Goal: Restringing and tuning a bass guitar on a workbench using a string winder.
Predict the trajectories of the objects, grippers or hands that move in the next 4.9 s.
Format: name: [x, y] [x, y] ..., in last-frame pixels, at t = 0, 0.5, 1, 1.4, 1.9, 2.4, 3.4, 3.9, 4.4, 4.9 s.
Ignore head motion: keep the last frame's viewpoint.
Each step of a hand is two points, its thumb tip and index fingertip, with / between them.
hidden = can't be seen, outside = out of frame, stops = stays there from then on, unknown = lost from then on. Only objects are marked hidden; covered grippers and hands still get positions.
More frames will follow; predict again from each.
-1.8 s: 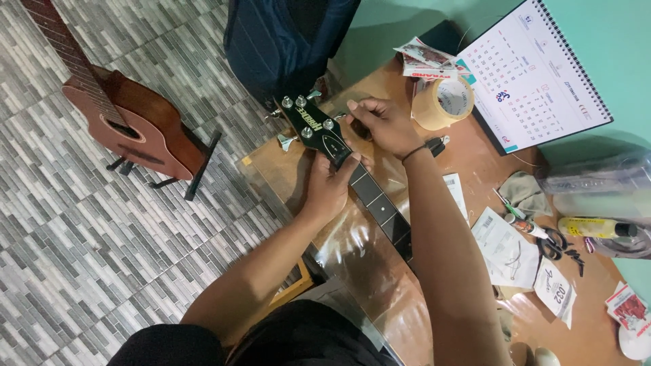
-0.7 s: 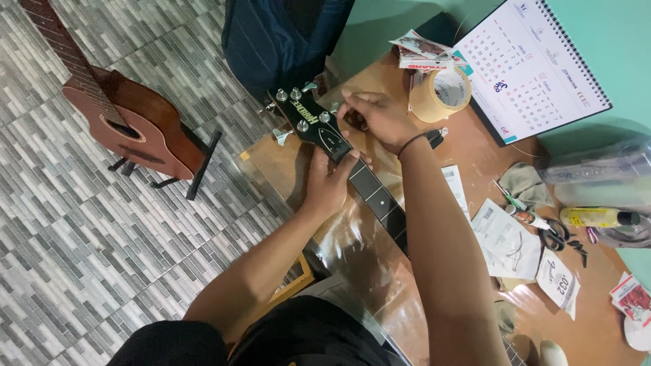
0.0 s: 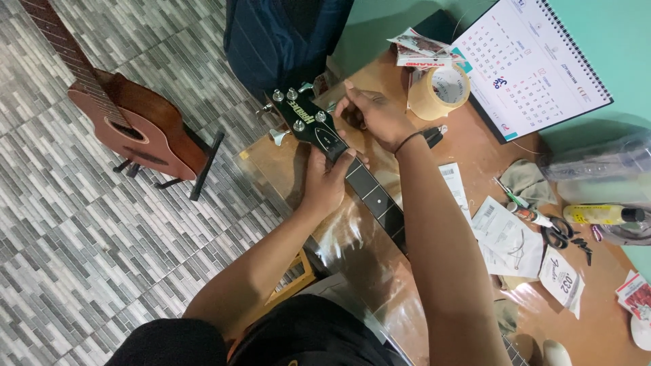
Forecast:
right hand: [346, 79]/[336, 109] [328, 103]/[333, 126] [342, 89]/[340, 114] [330, 105]/[328, 112] [337, 96]/[333, 116] [330, 111]/[327, 92] [332, 103]/[333, 116] [328, 116]/[322, 97] [336, 100]/[337, 111] [337, 114]/[330, 101]

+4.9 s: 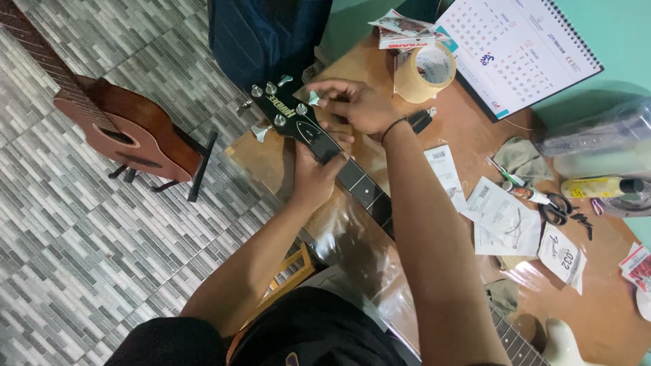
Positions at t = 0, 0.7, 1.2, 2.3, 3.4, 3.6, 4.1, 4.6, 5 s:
white electric bass guitar: [377, 204] [404, 225] [461, 283] [508, 337] [504, 332] [504, 332] [376, 187] [377, 177] [384, 190]
left hand: [349, 153]/[325, 124] [339, 126]/[333, 136] [444, 268]/[448, 243] outside [486, 346]/[505, 320] [420, 259]/[418, 240] [331, 137]/[330, 136] [339, 154]/[326, 131] [334, 158]/[330, 134]
right hand: [319, 104]/[312, 91] [407, 252]/[424, 224] [455, 298]/[473, 279] outside outside/[534, 350] [484, 329]/[492, 305] [387, 195]/[384, 183] [332, 85]/[326, 81] [332, 88]/[325, 80]

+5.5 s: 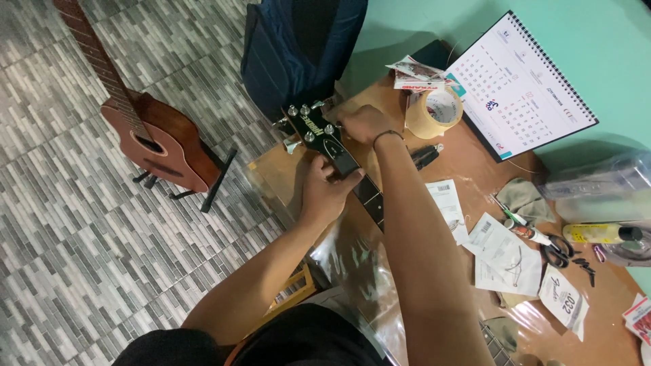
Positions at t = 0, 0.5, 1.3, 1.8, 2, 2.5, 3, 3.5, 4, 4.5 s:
white electric bass guitar: [376, 208] [383, 220] [388, 224] [384, 225] [382, 228] [386, 232] [382, 231] [381, 232] [379, 231] [392, 230]
left hand: [365, 170]/[344, 162] [365, 172]/[344, 163] [364, 175]/[341, 159] [361, 179]/[340, 163] [359, 178]/[337, 162] [359, 179]/[339, 162] [361, 180]/[336, 159] [363, 182]/[334, 159] [350, 180]/[322, 159] [357, 172]/[337, 167]
right hand: [334, 119]/[348, 133] [332, 123]/[337, 118] [344, 115]/[349, 131] [335, 126]/[329, 121] [332, 134]/[326, 118] [338, 116]/[336, 114] [334, 123]/[335, 136] [330, 134]/[331, 130] [339, 139]/[336, 120] [423, 255]/[424, 240]

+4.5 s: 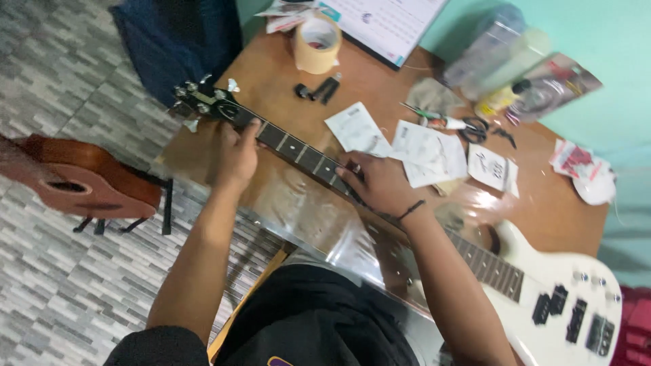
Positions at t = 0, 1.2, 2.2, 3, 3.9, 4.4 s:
white electric bass guitar: [328, 170] [381, 171] stops
left hand: [253, 120]/[240, 126] [375, 211]/[374, 175] [293, 170]/[286, 136] [106, 150]/[98, 133] [119, 133]/[112, 122] [196, 142]/[196, 137]
right hand: [343, 172]/[342, 160] [378, 230]/[392, 196] [302, 178]/[303, 145] [167, 143]/[157, 117] [125, 120]/[139, 115] [145, 124]/[149, 112]

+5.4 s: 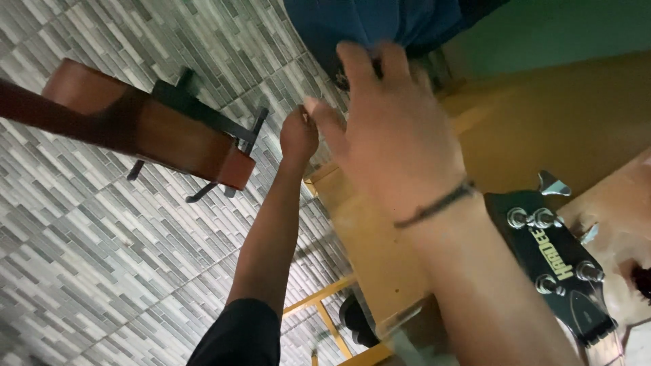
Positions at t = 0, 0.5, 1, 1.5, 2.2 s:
loose metal bass string: hidden [317, 39] [376, 61] [606, 226] hidden
left hand: [310, 114]/[311, 116] [327, 100]/[338, 103] [386, 155]/[382, 167] [404, 255]/[407, 283] outside
right hand: [315, 109]/[343, 51] [334, 60]/[358, 54] [362, 30]/[348, 13] unknown

